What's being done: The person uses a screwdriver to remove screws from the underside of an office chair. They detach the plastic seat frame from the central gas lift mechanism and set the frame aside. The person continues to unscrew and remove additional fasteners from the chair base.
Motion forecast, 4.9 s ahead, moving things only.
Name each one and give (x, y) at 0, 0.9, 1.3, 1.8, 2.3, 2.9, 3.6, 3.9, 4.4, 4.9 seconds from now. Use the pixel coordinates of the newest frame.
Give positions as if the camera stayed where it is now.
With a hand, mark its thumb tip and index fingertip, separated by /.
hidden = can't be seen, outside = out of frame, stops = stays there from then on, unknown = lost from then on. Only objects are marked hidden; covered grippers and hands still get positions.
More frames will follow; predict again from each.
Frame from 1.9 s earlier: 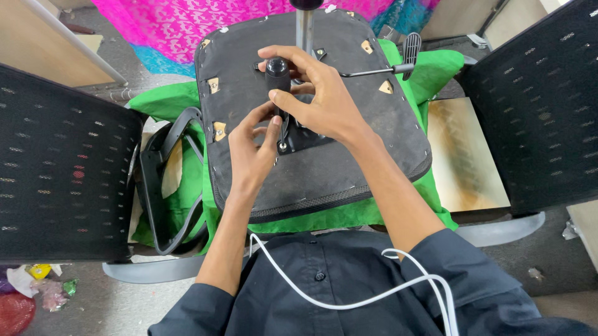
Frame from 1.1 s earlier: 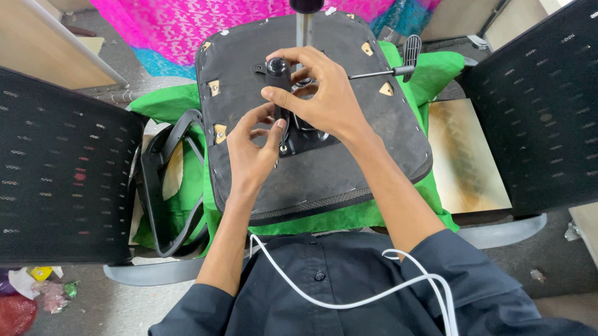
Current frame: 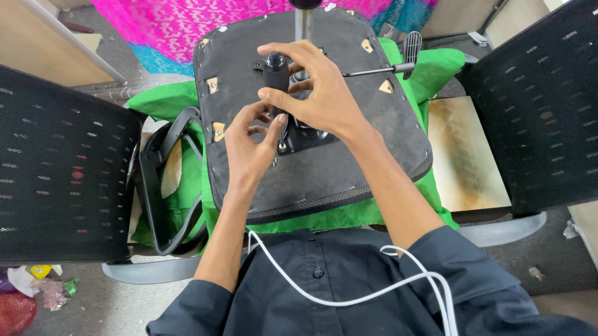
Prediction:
black-handled screwdriver: (277, 85) (278, 86) (281, 83) (277, 84) (276, 88) (280, 88) (289, 83) (313, 78) (312, 77) (308, 84)
left hand: (283, 117)/(273, 103) (278, 113)/(274, 95) (282, 116)/(273, 101) (283, 115)/(274, 101) (284, 116)/(276, 105) (287, 117)/(274, 104) (285, 153)/(281, 136) (289, 149)/(276, 144) stops
right hand: (267, 96)/(264, 52) (278, 93)/(263, 49) (271, 91)/(271, 48) (266, 97)/(270, 43) (269, 100)/(267, 52) (270, 104)/(268, 57) (288, 89)/(281, 40) (313, 72)/(324, 27) (314, 69)/(331, 33) (305, 75)/(318, 44)

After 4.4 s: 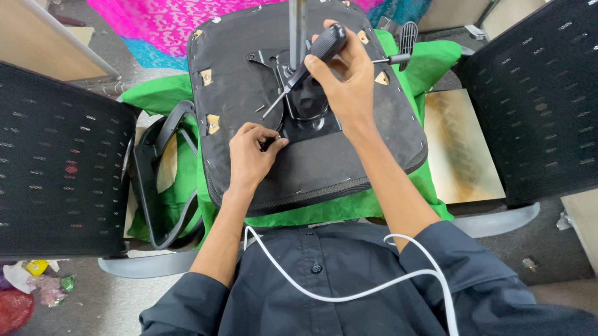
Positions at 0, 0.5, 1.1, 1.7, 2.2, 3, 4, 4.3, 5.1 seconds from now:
black-handled screwdriver: (306, 68) (303, 75) (287, 75) (284, 75) (281, 79) (281, 79) (283, 82) (283, 78) (278, 75)
right hand: (309, 60)/(326, 22) (299, 65)/(313, 33) (275, 75)/(287, 34) (273, 80)/(281, 36) (263, 85)/(273, 49) (270, 74)/(267, 31) (263, 87)/(266, 35) (265, 83)/(271, 22) (282, 72)/(273, 32)

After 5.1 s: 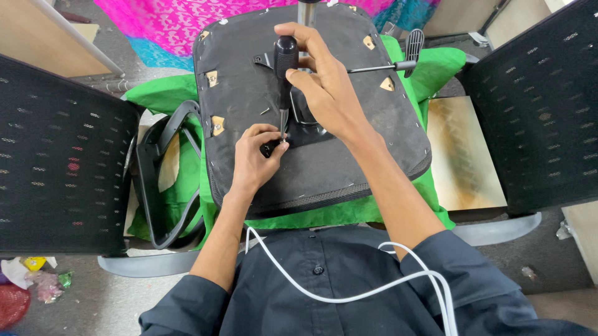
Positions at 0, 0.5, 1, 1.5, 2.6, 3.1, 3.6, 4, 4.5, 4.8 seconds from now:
right hand: (289, 75)/(282, 36) (288, 72)/(272, 44) (287, 66)/(275, 41) (292, 71)/(274, 38) (270, 80)/(268, 50) (267, 77)/(267, 48) (271, 71)/(269, 45) (278, 72)/(274, 48) (269, 73)/(274, 48) (286, 68)/(275, 49)

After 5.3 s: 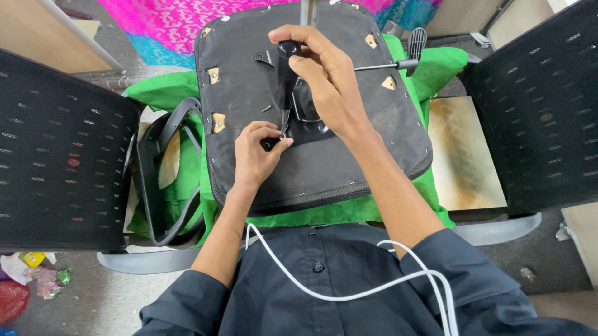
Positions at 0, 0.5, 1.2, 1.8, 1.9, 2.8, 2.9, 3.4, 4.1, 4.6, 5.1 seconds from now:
black-handled screwdriver: (286, 79) (286, 78) (319, 58) (307, 68) (308, 65) (310, 65) (311, 64) (310, 63) (309, 63) (308, 67) (355, 59)
right hand: (295, 64)/(279, 41) (291, 66)/(277, 34) (324, 38)/(344, 3) (304, 50)/(329, 15) (307, 52)/(331, 20) (308, 51)/(334, 19) (309, 50)/(335, 18) (308, 47)/(334, 15) (308, 48)/(335, 16) (307, 49)/(332, 17) (352, 30)/outside

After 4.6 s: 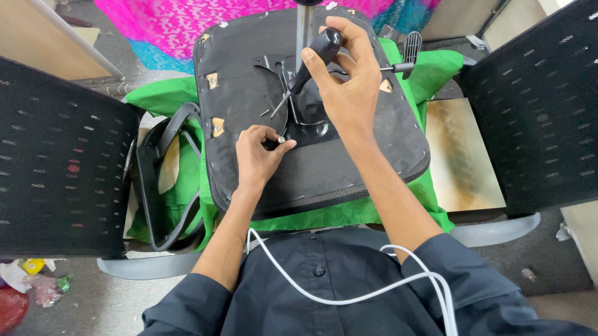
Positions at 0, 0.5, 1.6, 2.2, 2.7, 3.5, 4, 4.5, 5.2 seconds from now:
black-handled screwdriver: (306, 70) (353, 62) (390, 78) (389, 77) (388, 78) (392, 83) (389, 85) (384, 81) (389, 79)
silver mounting bolt: (281, 140) (281, 139) (282, 138) (283, 137) (282, 137) (278, 132) (251, 126) (261, 117) (269, 120)
left hand: (292, 145)/(275, 139) (290, 143)/(279, 141) (288, 141)/(278, 141) (288, 142)/(285, 137) (291, 141)/(277, 139) (285, 132)/(275, 133) (258, 129)/(246, 122) (261, 122)/(246, 111) (332, 147)/(329, 144)
right hand: (305, 53)/(329, 21) (349, 34)/(373, 2) (390, 59)/(415, 27) (390, 59)/(417, 26) (388, 58)/(415, 25) (435, 27)/(412, 45) (415, 35)/(399, 59) (378, 51)/(395, 41) (385, 64)/(406, 41)

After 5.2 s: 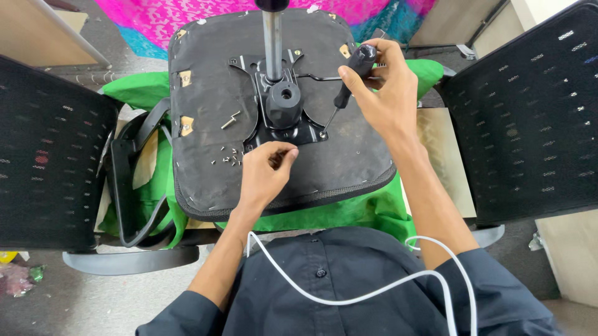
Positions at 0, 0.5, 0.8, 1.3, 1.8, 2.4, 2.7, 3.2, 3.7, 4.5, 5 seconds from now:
left hand: (295, 152)/(293, 148) (305, 149)/(304, 147) (312, 152)/(306, 137) (327, 145)/(323, 130) (325, 145)/(320, 132) (324, 144)/(320, 131) (324, 143)/(319, 130) (322, 143)/(320, 131) stops
right hand: (343, 71)/(365, 48) (352, 67)/(366, 53) (367, 71)/(369, 42) (354, 68)/(368, 47) (341, 72)/(358, 48) (348, 76)/(366, 50) (364, 81)/(365, 45) (353, 79)/(365, 40) (342, 77)/(369, 37) (363, 78)/(363, 40) (357, 74)/(358, 43)

